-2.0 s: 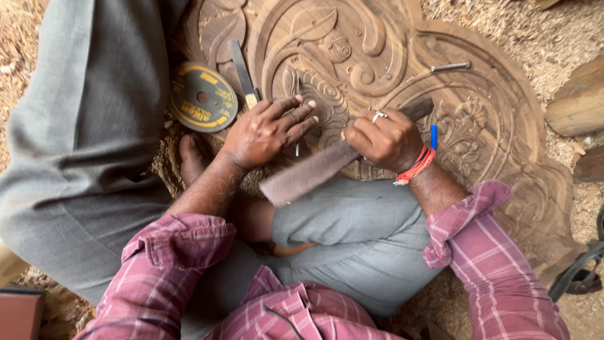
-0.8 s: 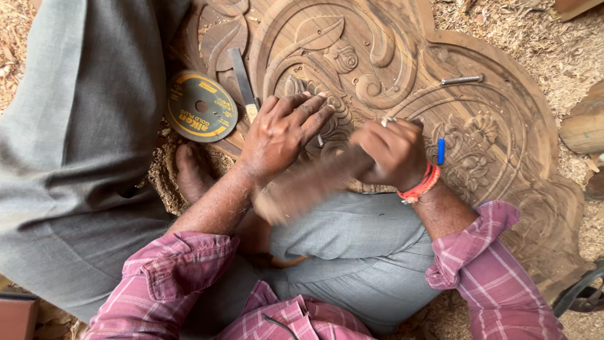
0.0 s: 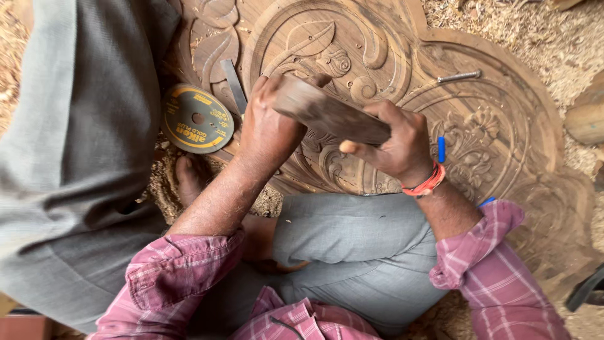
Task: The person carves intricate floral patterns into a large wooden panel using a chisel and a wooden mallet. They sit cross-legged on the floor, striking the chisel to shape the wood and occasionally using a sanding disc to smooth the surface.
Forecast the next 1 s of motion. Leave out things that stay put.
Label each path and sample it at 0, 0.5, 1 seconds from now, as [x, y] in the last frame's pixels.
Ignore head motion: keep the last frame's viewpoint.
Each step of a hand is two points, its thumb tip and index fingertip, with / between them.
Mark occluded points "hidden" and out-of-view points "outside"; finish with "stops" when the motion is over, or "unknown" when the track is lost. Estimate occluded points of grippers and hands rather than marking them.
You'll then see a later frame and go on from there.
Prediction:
dark wooden mallet stick: [344, 118] [434, 97] [415, 130]
thin steel carving chisel: [274, 121] [225, 117] [246, 142]
left hand: [307, 103]/[324, 79] [251, 114]/[244, 96] [266, 147]/[246, 121]
right hand: [337, 148]/[365, 118] [412, 127]/[422, 110] [401, 150]/[403, 136]

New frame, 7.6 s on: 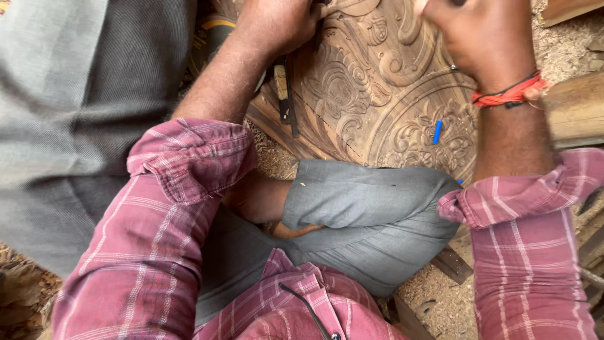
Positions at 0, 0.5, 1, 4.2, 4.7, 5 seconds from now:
dark wooden mallet stick: [455, 3] [445, 3] [423, 6] hidden hidden hidden
thin steel carving chisel: hidden [315, 20] hidden [305, 52] [305, 52] [302, 47]

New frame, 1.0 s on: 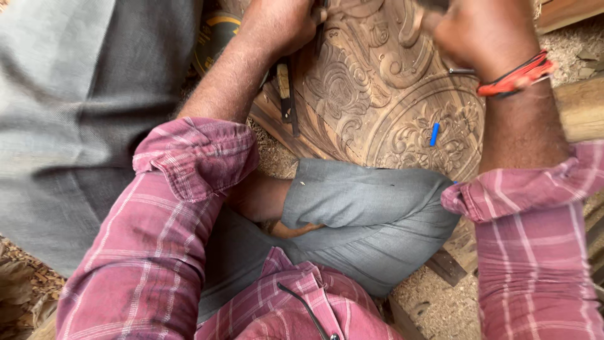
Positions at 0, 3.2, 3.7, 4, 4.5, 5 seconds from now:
dark wooden mallet stick: [432, 5] hidden hidden hidden [439, 108] [447, 111]
thin steel carving chisel: hidden [306, 48] [308, 47] [311, 41] [355, 127] [305, 157]

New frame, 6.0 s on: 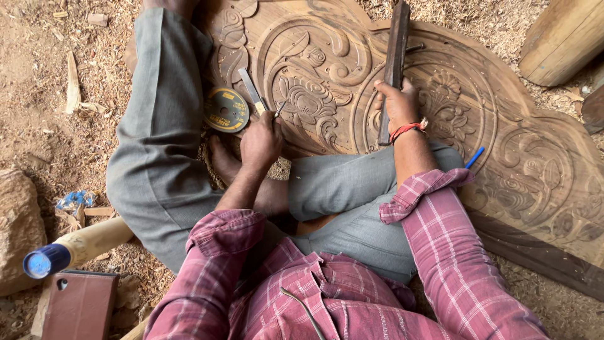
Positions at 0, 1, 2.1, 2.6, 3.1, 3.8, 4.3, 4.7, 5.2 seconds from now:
dark wooden mallet stick: [394, 74] [384, 68] [441, 58] [400, 59] [385, 56] [310, 62] [379, 52] [387, 41] [380, 42]
thin steel carving chisel: [276, 115] [248, 116] [237, 97] [237, 97] [237, 97] [237, 97] [237, 97] [237, 97] [246, 109]
thin steel carving chisel: hidden hidden [266, 106] [262, 104] [269, 75] [279, 71] [292, 138] [325, 135] [325, 135]
flat chisel with yellow label: [256, 98] [252, 103] [254, 97] [262, 111] stops
left hand: [279, 119]/[273, 116] [267, 116]/[254, 123] [267, 127]/[258, 132] [273, 113]/[268, 113] [276, 86]/[273, 78] [275, 87]/[280, 75] [301, 143]/[295, 133] [264, 129]/[262, 122] [257, 122]/[242, 117]
right hand: [377, 82]/[382, 79] [366, 83]/[376, 78] [411, 65]/[424, 66] [380, 75]/[393, 63] [367, 72]/[379, 55] [324, 92]/[331, 46] [367, 70]/[379, 51] [375, 68]/[381, 57] [370, 75]/[377, 63]

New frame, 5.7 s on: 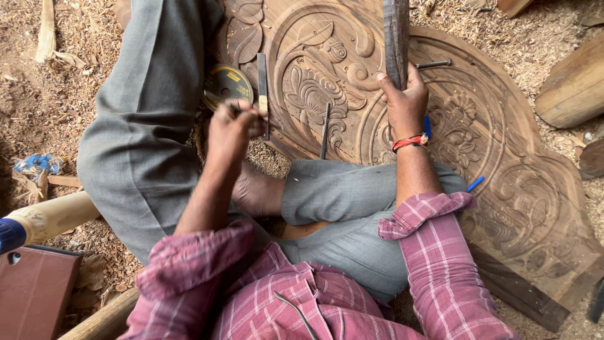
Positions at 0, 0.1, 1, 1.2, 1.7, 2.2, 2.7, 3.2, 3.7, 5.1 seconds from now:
dark wooden mallet stick: [396, 52] [397, 53] [391, 58] [390, 59] [387, 61] [386, 64] [387, 64] [386, 58] [325, 153] [336, 144]
thin steel carving chisel: [234, 110] [240, 131] [267, 138] [277, 144] [289, 154] [291, 154] [301, 161] [298, 142] [295, 118] [296, 117]
left hand: [253, 110]/[250, 105] [259, 133]/[255, 131] [287, 134]/[287, 135] [293, 142]/[295, 141] [302, 152]/[304, 148] [300, 149]/[305, 148] [300, 159]/[312, 157] [294, 150]/[300, 139] [297, 132]/[308, 112] [295, 129]/[306, 110]
right hand: [379, 76]/[390, 61] [380, 75]/[390, 60] [377, 80]/[387, 64] [376, 81]/[385, 67] [375, 84]/[384, 70] [374, 86]/[382, 75] [374, 86]/[382, 78] [379, 83]/[403, 60] [333, 138]/[328, 131] [343, 131]/[345, 125]

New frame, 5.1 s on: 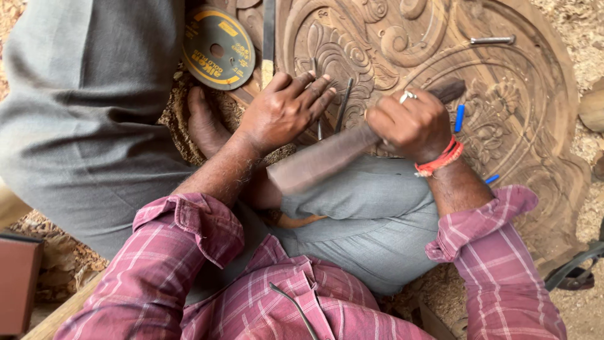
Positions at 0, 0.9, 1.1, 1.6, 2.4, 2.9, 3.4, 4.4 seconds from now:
dark wooden mallet stick: [363, 138] [360, 139] [354, 152] [352, 151] [353, 141] [355, 136] [349, 152] [348, 147]
thin steel carving chisel: [317, 99] [315, 97] [314, 97] [312, 97] [310, 95] [309, 94] [307, 93] [303, 92]
left hand: [311, 108]/[326, 85] [307, 110]/[323, 87] [308, 109]/[326, 86] [306, 110]/[321, 88] [305, 105]/[320, 86] [303, 107]/[318, 86] [300, 105]/[315, 86] [298, 98]/[313, 83]
right hand: [373, 123]/[379, 117] [370, 118]/[375, 122] [365, 131]/[367, 130] [362, 130]/[369, 131] [364, 120]/[369, 126] [364, 118]/[373, 126] [355, 128]/[366, 134] [357, 124]/[363, 128]

